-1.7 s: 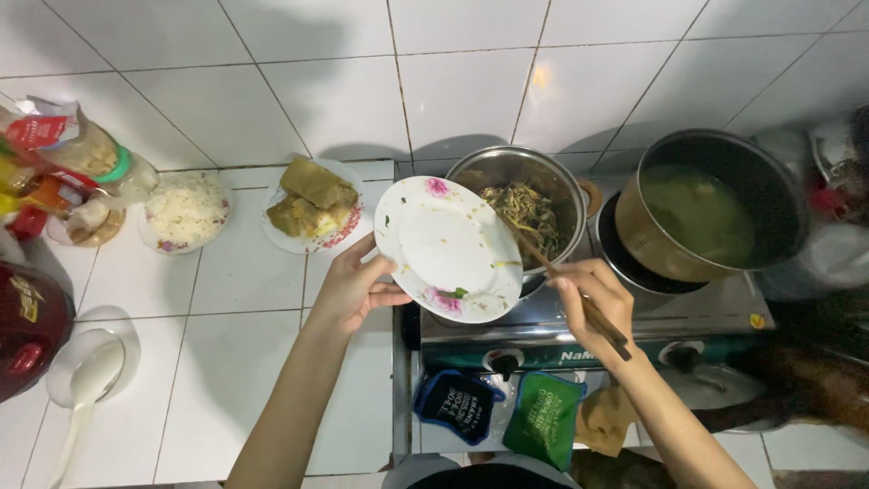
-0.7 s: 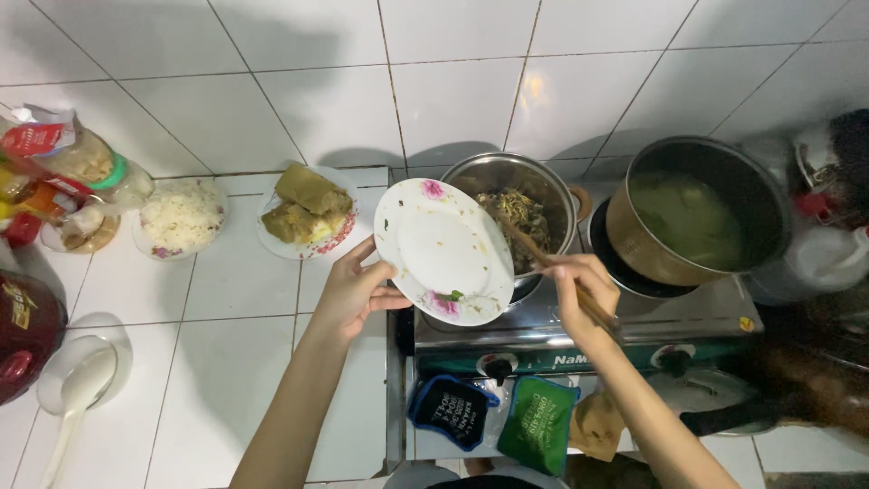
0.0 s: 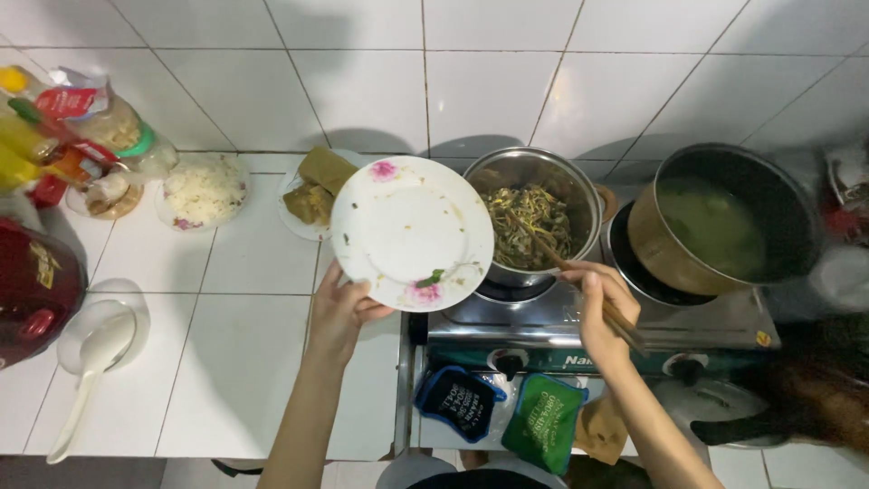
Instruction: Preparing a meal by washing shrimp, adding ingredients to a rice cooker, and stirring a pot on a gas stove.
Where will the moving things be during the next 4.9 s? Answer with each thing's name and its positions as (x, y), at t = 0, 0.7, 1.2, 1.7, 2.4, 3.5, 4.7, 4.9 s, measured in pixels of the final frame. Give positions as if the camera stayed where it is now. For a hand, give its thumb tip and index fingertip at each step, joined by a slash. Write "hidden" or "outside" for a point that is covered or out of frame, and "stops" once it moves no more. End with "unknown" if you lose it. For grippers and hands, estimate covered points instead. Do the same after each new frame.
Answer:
white plate with pink flowers: (411, 234) (296, 280) (297, 262) (312, 258) stops
pair of wooden chopsticks: (584, 285) (461, 214) (415, 246) (353, 292) (389, 279) (412, 281) (482, 274) (495, 288)
black stove knob: (508, 361) (508, 361) (508, 361) (508, 361) (508, 361) (524, 264) hidden hidden
left hand: (367, 286)/(360, 251) (233, 337)/(217, 315) (207, 312)/(204, 289) (230, 330)/(231, 323) (391, 275)/(404, 279) (414, 281)/(426, 286) (467, 258)/(481, 264) (479, 268)/(500, 274)
right hand: (590, 273)/(569, 276) (460, 208)/(452, 210) (415, 249)/(412, 250) (355, 305)/(359, 292) (476, 318)/(482, 309) (513, 290)/(526, 297) (502, 276)/(514, 250) (521, 282)/(509, 257)

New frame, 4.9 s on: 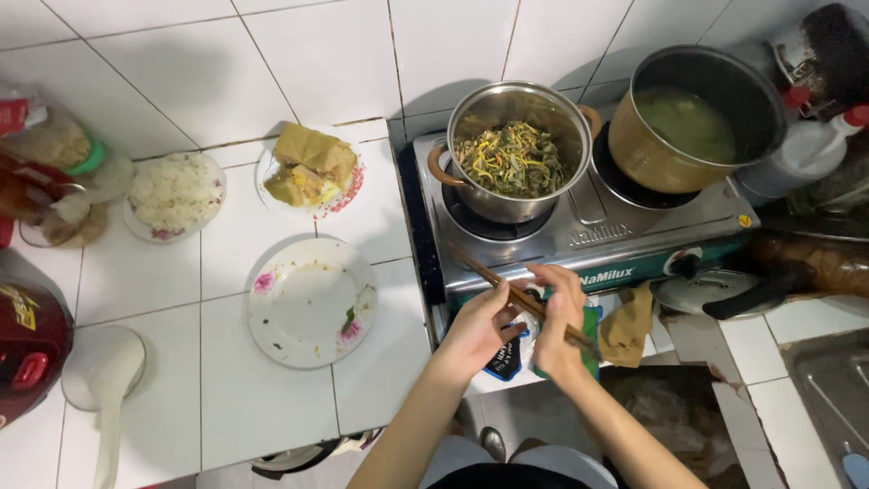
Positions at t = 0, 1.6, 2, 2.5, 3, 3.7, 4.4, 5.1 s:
pair of wooden chopsticks: (524, 302) (526, 158) (560, 193) (590, 193) (567, 202) (571, 201) (568, 193) (596, 216)
stir-fried shredded vegetables: (509, 160) (506, 231) (520, 229) (546, 240) (540, 248) (545, 244) (551, 250) (552, 244)
left hand: (499, 282)/(521, 284) (507, 295)/(518, 274) (437, 240)/(439, 224) (430, 285)/(427, 269) (427, 288)/(419, 268) (434, 286)/(424, 266) (435, 289)/(424, 271) (438, 288)/(424, 281)
right hand: (559, 295)/(535, 268) (510, 130)/(515, 155) (546, 170)/(547, 192) (576, 172)/(579, 193) (549, 179)/(554, 199) (554, 181)/(556, 206) (555, 166)/(554, 190) (577, 190)/(578, 213)

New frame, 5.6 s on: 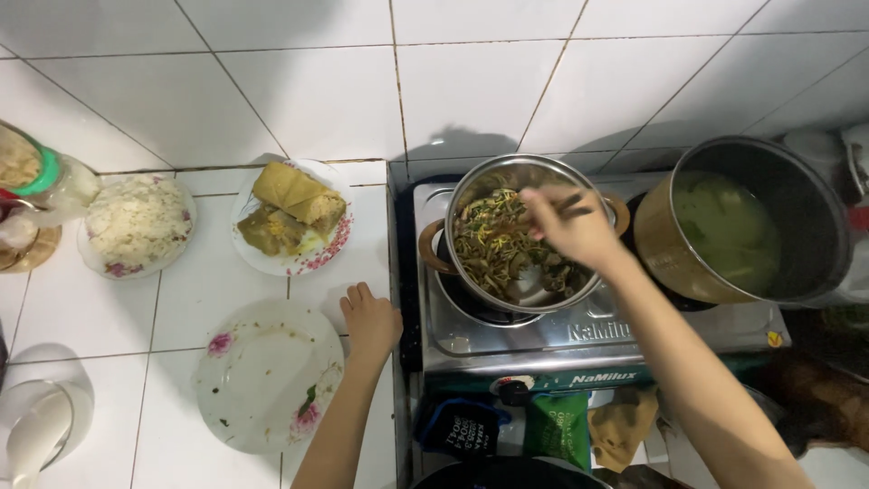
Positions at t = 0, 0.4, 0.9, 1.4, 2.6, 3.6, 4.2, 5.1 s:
pair of wooden chopsticks: (551, 217) (602, 213) (551, 223) (521, 184) (550, 181) (557, 245) (541, 225) (508, 201)
right hand: (532, 191)/(531, 212) (580, 186)/(576, 217) (529, 201)/(530, 226) (499, 169)/(501, 192) (531, 152)/(525, 188) (539, 227)/(539, 250) (516, 204)/(527, 233) (498, 175)/(499, 201)

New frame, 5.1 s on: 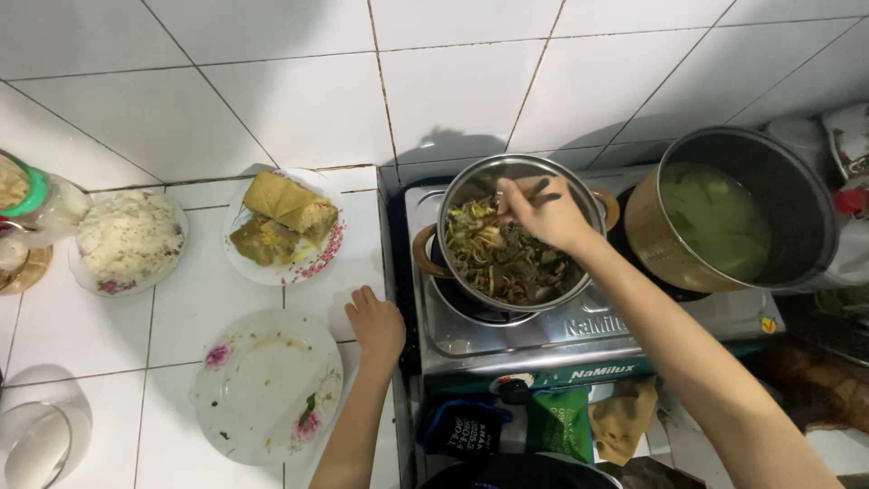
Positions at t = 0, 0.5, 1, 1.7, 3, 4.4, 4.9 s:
pair of wooden chopsticks: (516, 206) (602, 225) (571, 195) (604, 221) (568, 257) (517, 243) (508, 191)
right hand: (506, 181)/(506, 206) (578, 209)/(589, 233) (556, 172)/(551, 197) (575, 206)/(583, 231) (546, 248)/(559, 267) (492, 232)/(509, 246) (494, 173)/(502, 196)

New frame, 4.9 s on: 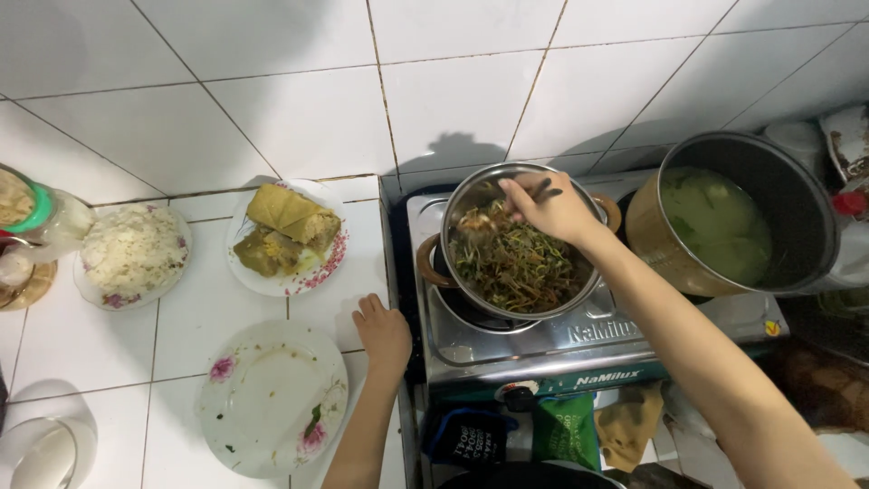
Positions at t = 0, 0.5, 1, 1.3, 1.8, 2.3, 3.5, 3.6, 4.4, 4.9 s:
pair of wooden chopsticks: (516, 204) (590, 254) (513, 218) (535, 243) (571, 248) (520, 226) (539, 217) (545, 234) (536, 202) (610, 245)
right hand: (502, 186)/(510, 209) (563, 237)/(572, 261) (496, 196)/(498, 222) (510, 234)/(523, 252) (550, 231)/(560, 256) (498, 203)/(510, 235) (530, 181)/(530, 215) (528, 207)/(532, 239) (520, 176)/(513, 202) (584, 224)/(584, 245)

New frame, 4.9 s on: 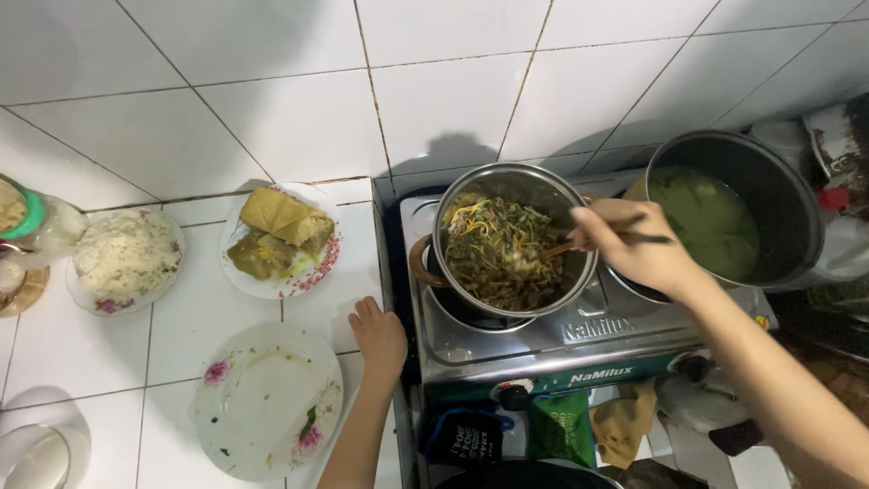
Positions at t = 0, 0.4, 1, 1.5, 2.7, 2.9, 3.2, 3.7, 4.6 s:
pair of wooden chopsticks: (602, 238) (617, 341) (668, 371) (685, 315) (566, 275) (585, 225) (515, 191) (553, 217) (592, 216)
right hand: (575, 218)/(576, 239) (609, 362)/(608, 350) (671, 393)/(668, 385) (714, 313)/(686, 317) (546, 261)/(555, 277) (573, 195)/(569, 227) (499, 174)/(510, 194) (530, 192)/(538, 216) (559, 202)/(562, 226)

